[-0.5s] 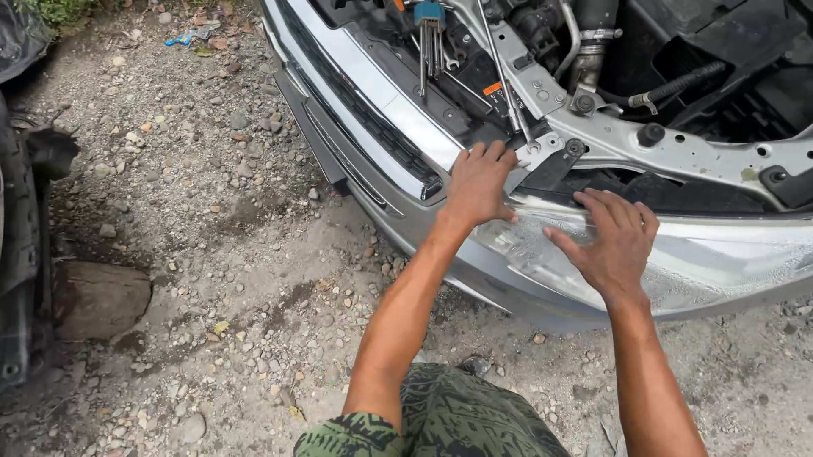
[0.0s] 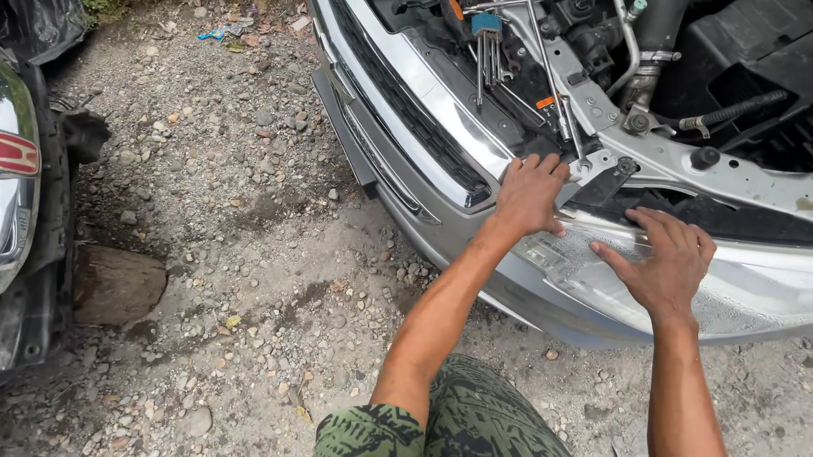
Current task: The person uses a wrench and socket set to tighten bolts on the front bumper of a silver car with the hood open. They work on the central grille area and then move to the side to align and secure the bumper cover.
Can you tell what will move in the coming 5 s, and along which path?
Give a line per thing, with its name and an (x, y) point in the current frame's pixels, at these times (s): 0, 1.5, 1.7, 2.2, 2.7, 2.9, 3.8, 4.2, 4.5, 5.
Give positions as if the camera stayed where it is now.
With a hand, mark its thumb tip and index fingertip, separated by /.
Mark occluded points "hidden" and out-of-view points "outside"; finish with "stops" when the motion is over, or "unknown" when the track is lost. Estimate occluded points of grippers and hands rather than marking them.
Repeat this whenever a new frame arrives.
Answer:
silver combination wrench: (574, 132) (574, 132) (574, 132) (578, 138) (563, 112) (526, 90) (494, 77) (494, 77) (494, 77) hidden
left hand: (560, 238)/(563, 178) (551, 229)/(559, 178) (551, 232)/(558, 178) (554, 238)/(564, 179) (550, 237)/(562, 177) (553, 238)/(562, 179) (546, 243)/(553, 176) (535, 259)/(533, 175) (529, 258)/(536, 184) (655, 354)/(696, 336)
right hand: (591, 248)/(631, 220) (582, 241)/(624, 214) (583, 243)/(623, 215) (562, 158)/(581, 144) (562, 124)/(570, 122) (528, 104)/(534, 94) (608, 354)/(626, 353) (583, 353)/(603, 344) (588, 352)/(601, 341) (646, 340)/(661, 321)

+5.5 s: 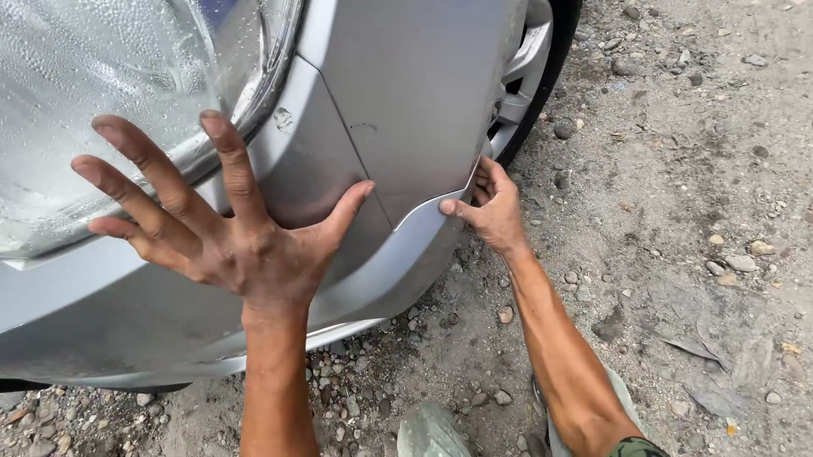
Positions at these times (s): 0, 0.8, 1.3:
left hand: (354, 196)/(223, 123) (365, 181)/(260, 111) (305, 357)/(312, 341)

